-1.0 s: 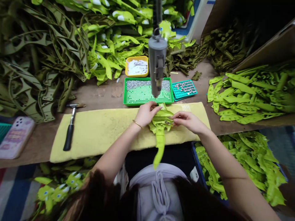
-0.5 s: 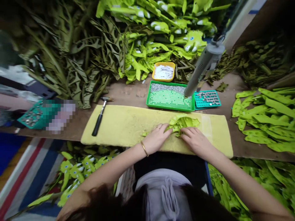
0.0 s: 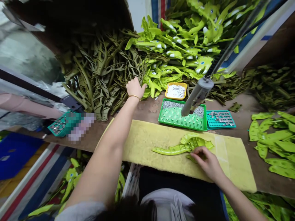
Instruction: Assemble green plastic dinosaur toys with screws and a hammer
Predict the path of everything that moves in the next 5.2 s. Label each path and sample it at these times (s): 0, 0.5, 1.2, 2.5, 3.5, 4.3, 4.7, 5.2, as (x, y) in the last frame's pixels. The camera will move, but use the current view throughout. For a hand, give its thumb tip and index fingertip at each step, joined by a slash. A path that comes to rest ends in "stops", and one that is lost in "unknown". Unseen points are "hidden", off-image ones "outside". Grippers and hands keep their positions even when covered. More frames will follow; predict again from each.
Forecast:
long olive bow limb: hidden (136, 118) (141, 127) (157, 148) (157, 148) (163, 139) stops
left hand: (144, 85)/(137, 80) (118, 135)/(120, 130) (153, 127)/(153, 116) (184, 153)/(185, 144) (185, 151)/(186, 142) (156, 141)/(151, 139) (160, 136)/(156, 136) (160, 139)/(152, 133)
right hand: (192, 154)/(195, 155) (197, 150)/(193, 148) (198, 148)/(196, 146) (199, 151)/(195, 150) (194, 146)/(189, 142) (202, 145)/(192, 141) (200, 145)/(191, 140) (199, 146)/(190, 141)

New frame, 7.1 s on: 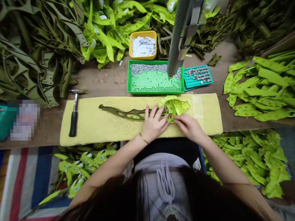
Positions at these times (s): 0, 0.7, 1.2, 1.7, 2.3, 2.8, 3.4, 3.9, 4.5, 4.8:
green dinosaur shell half, hollow side: (171, 108) (173, 107) (173, 107) (169, 105) (165, 107) (165, 106) hidden hidden hidden hidden
long olive bow limb: (133, 114) (133, 114) (132, 115) (127, 112) (125, 109) (127, 110) (124, 111) (126, 110) (122, 109) (120, 108)
green dinosaur shell half with blue eye: hidden hidden hidden hidden outside outside (173, 109) (162, 110) stops
left hand: (169, 123)/(168, 117) (170, 117)/(168, 118) (171, 115)/(168, 118) (165, 113)/(163, 117) (162, 122)/(161, 114) (160, 121)/(162, 113) (147, 122)/(147, 120) (128, 125)/(125, 123) (136, 115)/(135, 116) (136, 111)/(134, 112)
right hand: (175, 121)/(171, 118) (175, 121)/(174, 120) (174, 121)/(172, 120) (169, 119)/(168, 120) outside outside (184, 115)/(183, 97) (174, 114)/(169, 99) (173, 114)/(170, 98) (180, 106)/(177, 100)

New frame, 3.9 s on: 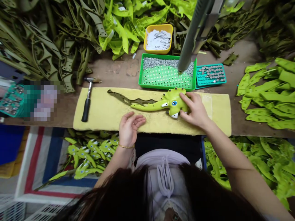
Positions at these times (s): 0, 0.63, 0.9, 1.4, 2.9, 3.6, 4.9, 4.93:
long olive bow limb: (136, 101) (132, 100) (130, 98) (134, 98) (110, 108) (113, 101) (135, 100) (135, 101)
green dinosaur shell half with blue eye: (171, 104) (171, 103) (171, 104) (169, 101) (170, 99) (176, 99) (185, 107) (185, 108)
left hand: (136, 116)/(133, 113) (145, 106)/(143, 108) (146, 102)/(143, 104) (163, 123)/(157, 112) (153, 109)/(156, 100) (166, 110)/(167, 99) (184, 114)/(186, 99) (185, 114)/(187, 99)
right hand: (182, 111)/(179, 94) (180, 111)/(179, 94) (190, 103)/(187, 97) (192, 94)/(190, 105) (185, 105)/(184, 93) (196, 105)/(195, 98) unknown

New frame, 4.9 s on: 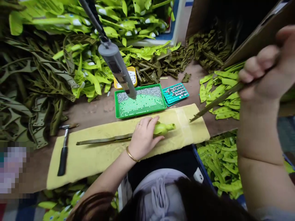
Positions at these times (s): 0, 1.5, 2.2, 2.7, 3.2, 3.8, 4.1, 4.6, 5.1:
long olive bow limb: (111, 139) (114, 136) (106, 137) (100, 139) (94, 143) (113, 138) (105, 136) (111, 136) (114, 137)
green dinosaur shell half with blue eye: (160, 128) (161, 124) (159, 121) (156, 116) (156, 117) (157, 125) (157, 128) (153, 133) (150, 131)
long olive bow limb: hidden (202, 94) (200, 87) (189, 76) (191, 78) (215, 92) (205, 82) (187, 95) (187, 96)
small olive grip cover: (186, 77) (186, 77) (196, 84) (204, 89) (168, 109) (174, 119) (169, 117) (169, 113) (169, 113)
curved lime green limb cover: hidden hidden hidden hidden hidden hidden hidden (224, 97) (241, 79)
left hand: (162, 134)/(158, 121) (165, 132)/(160, 117) (161, 126)/(161, 117) (161, 118)/(159, 111) (163, 118)/(160, 111) (172, 131)/(160, 124) (169, 128)/(160, 119) (174, 116)/(171, 114) (176, 116)/(173, 114)

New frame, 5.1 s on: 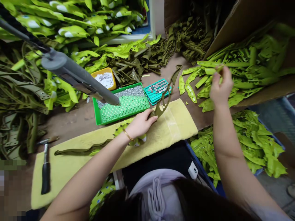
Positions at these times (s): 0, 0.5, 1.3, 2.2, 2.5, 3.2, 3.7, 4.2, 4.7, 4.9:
long olive bow limb: (87, 150) (89, 158) (90, 151) (78, 149) (79, 148) (80, 149) (80, 149) (80, 148) stops
green dinosaur shell half with blue eye: (131, 136) (125, 136) (123, 133) (128, 141) (124, 144) (125, 146) (117, 137) (123, 145) (123, 142) (126, 141)
long olive bow limb: (167, 94) (169, 97) (168, 97) (164, 104) (161, 112) (161, 108) (159, 109) (162, 111) (162, 111) (161, 107)
small olive grip cover: (153, 114) (155, 118) hidden hidden (140, 133) hidden hidden (138, 139) (138, 138) hidden
curved lime green limb cover: (219, 69) (166, 104) (166, 103) (163, 109) (160, 115) hidden hidden hidden hidden hidden
curved lime green limb cover: (191, 93) (191, 93) (191, 93) (189, 88) (174, 99) (153, 126) (159, 117) (158, 121) (160, 120) (161, 115)
left hand: (157, 117)/(156, 114) (159, 120)/(159, 104) (156, 121)/(156, 105) (156, 123)/(159, 118) (154, 128)/(155, 124) (155, 124)/(154, 124) (155, 129)/(154, 121) (158, 131)/(155, 123) (164, 122)/(158, 121) (156, 121)/(151, 125)
right hand: (214, 75)/(216, 66) (174, 98)/(162, 99) (158, 110)/(160, 108) (189, 91)/(191, 88) (172, 103)/(173, 93) (155, 127)/(149, 121) (156, 119)/(158, 120) (163, 112)/(169, 117) (168, 110)/(171, 119) (156, 119)/(160, 129)

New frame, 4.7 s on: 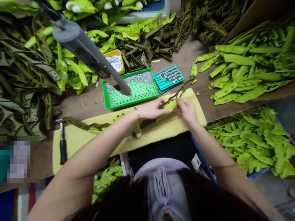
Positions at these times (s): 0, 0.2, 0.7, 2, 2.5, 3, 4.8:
long olive bow limb: (92, 126) (93, 125) (89, 128) (70, 119) (70, 119) (70, 118) (69, 121)
green dinosaur shell half with blue eye: (131, 126) (134, 125) (122, 121) (111, 121) stops
long olive bow limb: (172, 98) (171, 94) (166, 100) (150, 105) (156, 100) (154, 101) hidden
small olive grip cover: (147, 122) hidden hidden (143, 113) (142, 113) hidden (141, 116)
curved lime green limb cover: (170, 107) (171, 102) (164, 108) (148, 110) (151, 107) (149, 108) (141, 114)
gray electric screwdriver: (90, 56) (90, 56) (90, 56) (144, 60) (174, 91) (163, 62) (143, 102)
left hand: (174, 110)/(167, 109) (165, 108)/(159, 112) (161, 114)/(158, 114) (145, 118)/(147, 110) (146, 118)/(148, 111) (145, 119)/(142, 114) (140, 119)/(139, 114)
right hand: (179, 97)/(181, 107) (166, 105)/(168, 116) (155, 112)/(162, 119) (126, 71)/(131, 66) (159, 95)/(164, 88) (147, 69)/(154, 62) (129, 108)/(134, 93)

